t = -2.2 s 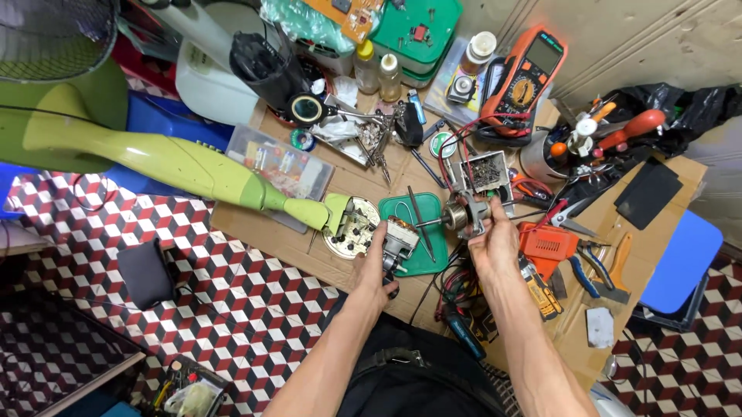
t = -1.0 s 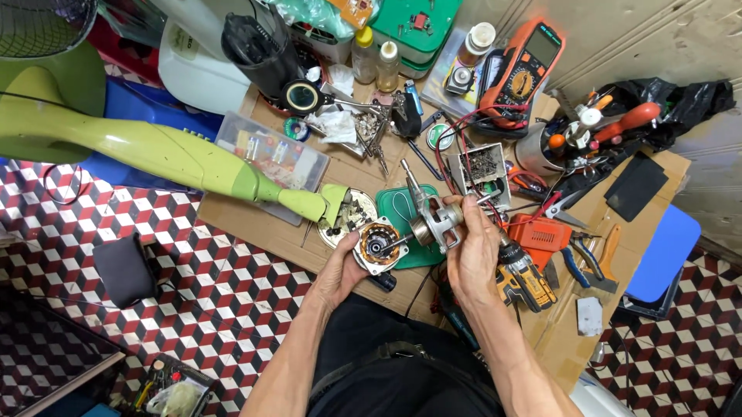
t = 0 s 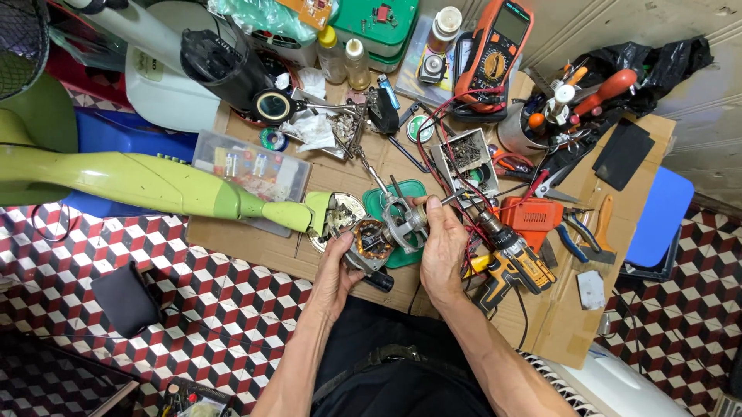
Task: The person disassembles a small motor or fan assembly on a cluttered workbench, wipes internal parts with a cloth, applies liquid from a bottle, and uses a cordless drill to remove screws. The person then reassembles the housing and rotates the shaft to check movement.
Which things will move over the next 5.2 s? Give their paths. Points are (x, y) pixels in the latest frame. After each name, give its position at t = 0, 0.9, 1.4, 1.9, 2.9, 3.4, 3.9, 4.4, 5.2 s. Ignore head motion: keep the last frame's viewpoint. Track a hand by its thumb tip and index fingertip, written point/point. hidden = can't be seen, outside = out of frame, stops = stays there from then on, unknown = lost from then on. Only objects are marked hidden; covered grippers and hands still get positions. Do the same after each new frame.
metal motor end cap with rotor and shaft: (406, 221) (387, 221) (377, 232) (369, 240) (374, 249) (363, 251) (363, 245) (369, 242) (381, 234)
left hand: (347, 236)/(359, 226) (353, 228)/(348, 236) (348, 230)/(357, 233) (343, 233)/(369, 237) (345, 243)/(355, 230) (343, 236)/(367, 226) (344, 232)/(366, 225) (349, 228)/(371, 222) (356, 226)/(375, 217)
right hand: (436, 200)/(413, 205) (409, 199)/(390, 204) (394, 208)/(380, 210) (375, 233)/(379, 216) (356, 267)/(388, 210) (340, 278)/(371, 213) (344, 273)/(374, 211) (351, 270)/(385, 209) (358, 268)/(385, 207)

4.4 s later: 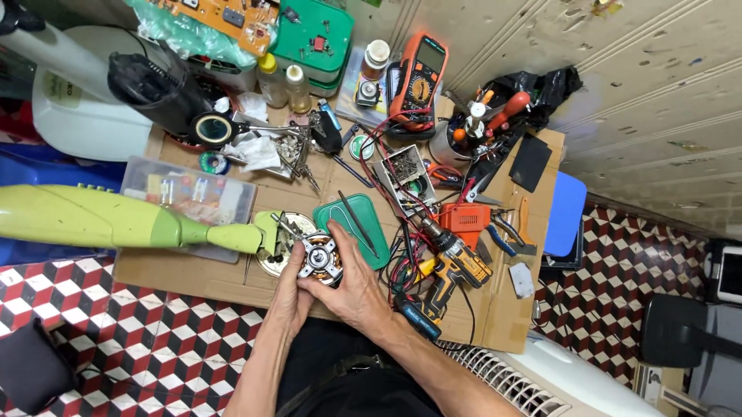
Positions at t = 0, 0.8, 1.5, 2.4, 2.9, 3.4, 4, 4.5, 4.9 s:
motor stator with copper windings and gearbox: (320, 259) (330, 259) (352, 249) (353, 248) (352, 244) (347, 233) (318, 219) (310, 216) (309, 204)
metal motor end cap with rotor and shaft: (319, 257) (330, 248) (356, 232) (359, 230) (355, 226) (347, 215) (315, 200) (299, 198) (298, 187)
left hand: (297, 245)/(318, 239) (305, 242)/(323, 234) (360, 293)/(317, 259) (349, 291)/(324, 257) (341, 285)/(325, 262) (343, 281)/(336, 259) (352, 256)/(294, 188) (331, 256)/(289, 185) (335, 263)/(279, 175)
right hand: (303, 285)/(334, 222) (309, 283)/(333, 221) (365, 232)/(370, 211) (367, 236)/(368, 217) (363, 223)/(358, 214) (333, 242)/(350, 198) (316, 235)/(335, 188) (305, 234)/(322, 187) (290, 223)/(321, 166)

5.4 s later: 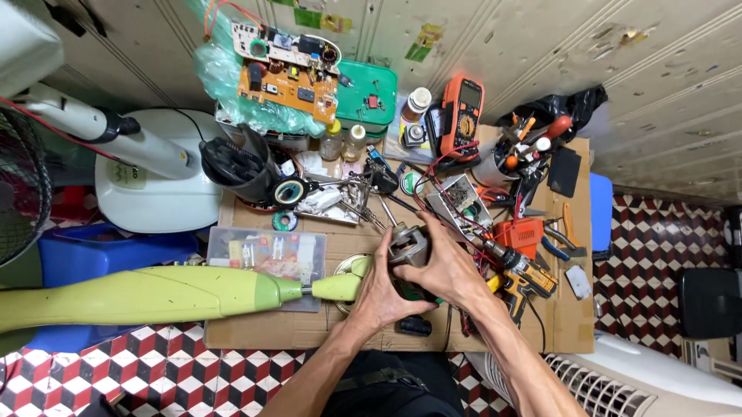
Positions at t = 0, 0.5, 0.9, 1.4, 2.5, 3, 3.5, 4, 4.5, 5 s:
motor stator with copper windings and gearbox: (409, 257) (426, 267) (428, 270) (427, 266) (424, 270) (424, 269) (427, 263) (427, 258) stops
metal motor end cap with rotor and shaft: (406, 242) (424, 254) (424, 256) (422, 255) (418, 257) (419, 258) (423, 252) (422, 247) stops
clear oil bottle with white cap: (354, 144) (354, 144) (354, 144) (354, 144) (354, 144) (354, 144) (354, 144) (354, 145) (367, 174) (384, 284)
left hand: (431, 308)/(385, 227) (437, 320)/(401, 236) (390, 237)/(387, 220) (407, 221)/(407, 228) (408, 222)/(401, 231) (407, 223)/(404, 233) (369, 205)/(364, 202) (369, 149)/(342, 134) (374, 179)/(350, 148) (379, 307)/(381, 267)
right hand: (401, 276)/(424, 211) (415, 281)/(439, 229) (420, 285)/(438, 235) (419, 281)/(438, 245) (414, 286)/(435, 247) (414, 285)/(434, 248) (417, 278)/(437, 245) (417, 273)/(433, 242) stops

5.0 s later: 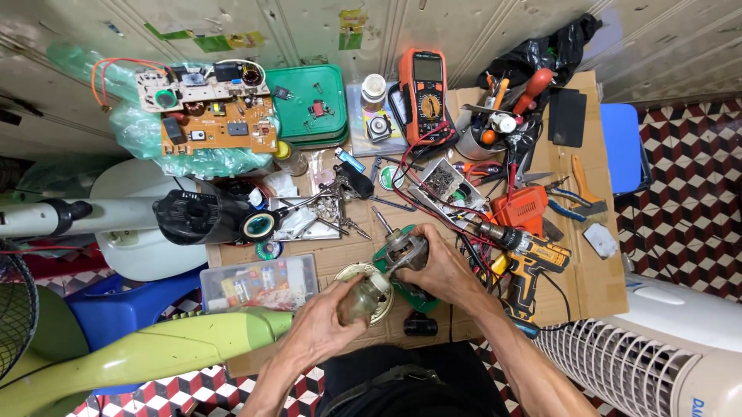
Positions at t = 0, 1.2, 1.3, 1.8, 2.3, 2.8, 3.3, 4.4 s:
clear oil bottle with white cap: (363, 300) (338, 316) (338, 314) (339, 312) (341, 311) (342, 312) (341, 313) (338, 302)
left hand: (361, 326)/(361, 278) (349, 289)/(354, 307) (348, 286)/(353, 303) (349, 280)/(357, 296) (352, 280)/(358, 298) (350, 283)/(353, 306) (350, 281)/(357, 302) (348, 291)/(351, 270)

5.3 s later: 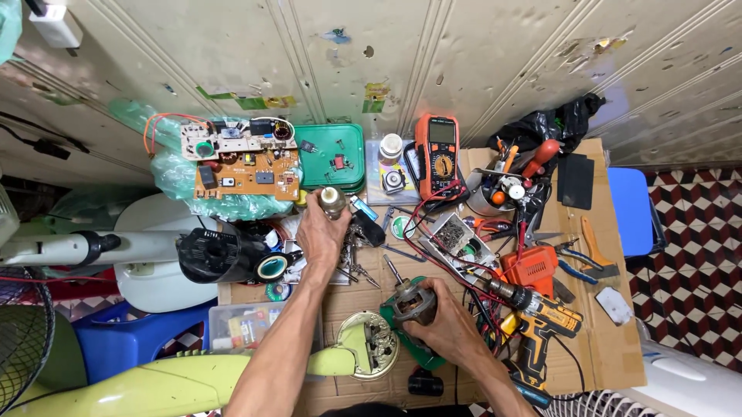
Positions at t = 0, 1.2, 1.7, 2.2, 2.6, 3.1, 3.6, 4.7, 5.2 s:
motor stator with copper windings and gearbox: (415, 308) (410, 330) (391, 306) (382, 300) (380, 296) (379, 299) (381, 296) (385, 300) (386, 299)
metal motor end cap with rotor and shaft: (409, 297) (395, 315) (371, 299) (364, 294) (364, 290) (369, 288) (375, 282) (381, 288) (381, 287)
left hand: (347, 205)/(323, 192) (419, 371)/(382, 282) (382, 330)/(361, 286) (369, 314)/(368, 294) (362, 308)/(365, 294) (359, 305)/(369, 298) (361, 298)/(374, 296) stops
right hand: (406, 329)/(422, 288) (400, 345)/(416, 286) (429, 292)/(441, 273) (387, 364)/(388, 359) (398, 355)/(404, 341) (394, 351)/(408, 335) (412, 365)/(413, 364) (440, 336)/(436, 325) (421, 334)/(420, 326)

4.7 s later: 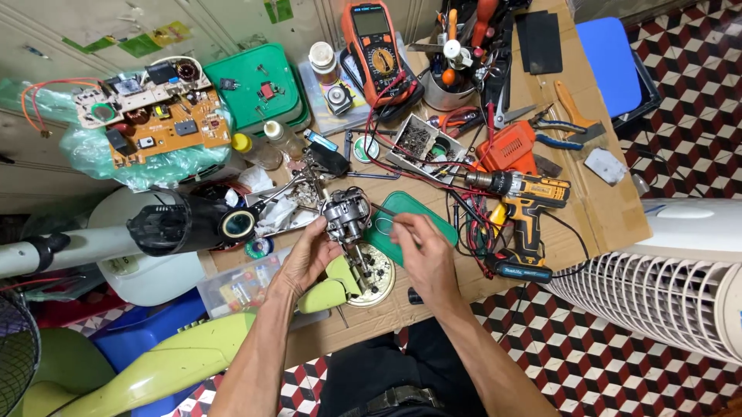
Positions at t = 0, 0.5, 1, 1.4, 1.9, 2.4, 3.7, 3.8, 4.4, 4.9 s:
left hand: (325, 218)/(344, 218) (324, 218)/(342, 218) (330, 221)/(346, 221) (330, 218)/(348, 219) (328, 221)/(348, 214) (329, 226)/(347, 208) (343, 228)/(344, 203) (343, 230)/(343, 202) (360, 242)/(334, 200) (314, 208)/(346, 199)
right hand: (399, 227)/(394, 219) (381, 232)/(380, 227) (376, 229)/(372, 227) (382, 236)/(379, 220) (436, 246)/(447, 240) (421, 209)/(420, 202) (375, 186)/(377, 186) (375, 186)/(378, 184) (371, 190)/(375, 189) (359, 189)/(365, 187)

